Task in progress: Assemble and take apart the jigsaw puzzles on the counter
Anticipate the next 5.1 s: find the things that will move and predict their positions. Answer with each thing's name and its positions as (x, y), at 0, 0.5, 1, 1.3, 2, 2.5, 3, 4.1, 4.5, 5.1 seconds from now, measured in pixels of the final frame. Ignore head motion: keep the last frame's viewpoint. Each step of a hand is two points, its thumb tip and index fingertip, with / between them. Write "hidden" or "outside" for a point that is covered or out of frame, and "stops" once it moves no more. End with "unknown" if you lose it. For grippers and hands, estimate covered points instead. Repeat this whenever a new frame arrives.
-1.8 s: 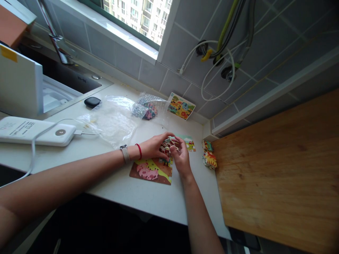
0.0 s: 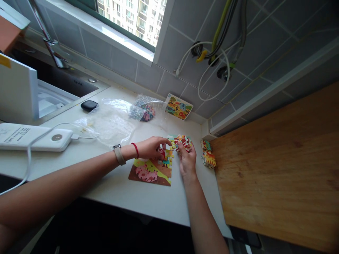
bunch of red and multicolored puzzle pieces: (183, 144) (183, 144) (186, 144) (189, 146) (190, 146) (193, 146) (196, 149) (177, 144) (170, 146) (164, 148)
puzzle section with pink pigs: (151, 170) (151, 170) (151, 170) (151, 170) (151, 170) (157, 171) (158, 169) (150, 169) stops
left hand: (162, 157)/(171, 148) (153, 174)/(161, 153) (147, 185)/(156, 157) (147, 184)/(158, 158) (165, 166)/(159, 159) (171, 165)/(161, 156) (168, 152)/(159, 145) (164, 133)/(162, 138) (170, 144)/(168, 139) (169, 156)/(169, 135)
right hand: (179, 142)/(184, 139) (178, 142)/(183, 140) (178, 142)/(184, 141) (180, 143)/(185, 141) (179, 142)/(184, 139) (182, 142)/(185, 139) (189, 146)/(185, 139) (175, 145)/(175, 137) (179, 142)/(172, 135) (169, 145)/(168, 139)

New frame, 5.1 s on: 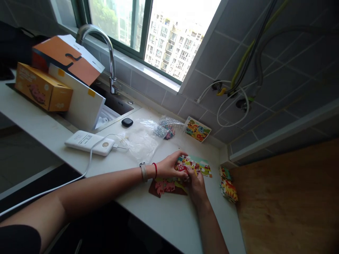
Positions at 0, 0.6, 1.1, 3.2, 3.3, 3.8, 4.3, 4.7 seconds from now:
bunch of red and multicolored puzzle pieces: (183, 168) (190, 168) (192, 171) (140, 146) stops
large clear plastic bag: (142, 140) (142, 140) (145, 141) (144, 151) stops
left hand: (187, 176)/(188, 156) (171, 164)/(175, 159) (137, 142)/(136, 145) (154, 186)/(171, 180) (156, 216)/(179, 210) (152, 193)/(164, 174) (153, 194)/(169, 170) (156, 197)/(168, 176)
right hand: (188, 166)/(186, 160) (195, 164)/(193, 164) (197, 165)/(196, 165) (157, 180)/(155, 177) (172, 190)/(166, 190) (183, 195)/(183, 184) (188, 203)/(191, 197) (175, 196)/(179, 184)

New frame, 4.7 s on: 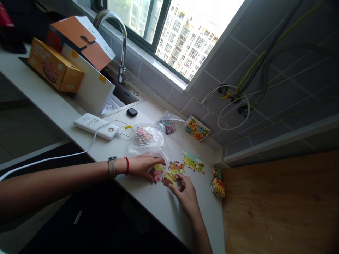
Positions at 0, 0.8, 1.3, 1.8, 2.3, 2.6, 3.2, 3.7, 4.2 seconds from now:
left hand: (153, 182)/(165, 166) (153, 185)/(168, 170) (165, 185)/(174, 173) (167, 192)/(175, 175) (168, 191)/(180, 166) (168, 191)/(179, 169) (166, 190)/(179, 168) stops
right hand: (170, 184)/(175, 175) (168, 187)/(172, 179) (168, 191)/(170, 177) (176, 170)/(175, 176) (174, 184)/(173, 192) (171, 183)/(176, 191) (174, 172)/(176, 169) (173, 173)/(176, 170) (178, 169)/(180, 162)

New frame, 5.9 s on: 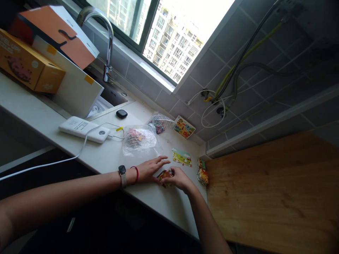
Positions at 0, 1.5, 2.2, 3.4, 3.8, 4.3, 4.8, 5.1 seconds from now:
puzzle section with pink pigs: (166, 177) (189, 156) (190, 153) (189, 153) (187, 153) (191, 153) (193, 153) (188, 154)
green and light blue puzzle section: (182, 157) (182, 157) (181, 153) (180, 152) (178, 152) (178, 150) (178, 148) (181, 150)
left hand: (160, 182)/(171, 163) (177, 164)/(181, 152) (181, 152)/(175, 138) (179, 152)/(175, 152) (177, 151)/(174, 151) (178, 150)/(175, 149) (176, 146)/(173, 145) (182, 151)/(178, 149)
right hand: (161, 182)/(166, 177) (188, 153)/(186, 154) (190, 152)/(187, 151) (186, 151)/(187, 150) (184, 151)/(185, 150) (189, 152)/(189, 150) (194, 152)/(191, 151) (189, 153)/(186, 152)

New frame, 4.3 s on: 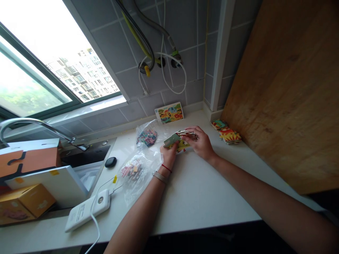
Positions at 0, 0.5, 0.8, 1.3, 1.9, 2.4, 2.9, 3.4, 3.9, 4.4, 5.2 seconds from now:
puzzle section with pink pigs: (186, 133) (192, 130) (187, 136) (189, 135) (193, 131) (192, 132) (192, 133) (191, 136) (189, 136) (191, 135) (190, 139)
green and light blue puzzle section: (176, 143) (175, 141) (176, 141) (181, 144) (182, 143) (183, 144) (180, 142) stops
left hand: (178, 141)/(177, 142) (174, 140)/(172, 140) (179, 140)/(178, 139) (187, 144)/(186, 143) (184, 140)/(185, 138) (189, 144)/(191, 144) (182, 139)/(182, 141) (181, 138)/(182, 139) (191, 147)/(189, 153) (177, 139)/(175, 138) (169, 136)/(172, 132)
right hand: (183, 136)/(184, 132) (188, 130)/(190, 129) (185, 136)/(185, 136) (186, 133)/(187, 132) (190, 129)/(191, 128) (189, 130)/(191, 129) (189, 130)/(189, 129) (186, 133)/(187, 133) (184, 136)/(185, 134) (186, 133)/(187, 130) (183, 139)/(185, 137)

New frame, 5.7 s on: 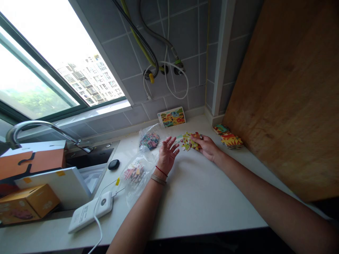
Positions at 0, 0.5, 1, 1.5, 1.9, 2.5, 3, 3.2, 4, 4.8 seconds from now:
left hand: (165, 138)/(171, 139) (192, 155)/(188, 145) (187, 152)/(184, 146) (185, 150)/(182, 143) (183, 150)/(183, 146) (185, 150)/(181, 141) (181, 149)/(182, 145) (180, 150)/(182, 145) (184, 148)/(181, 140) (195, 159)/(189, 148)

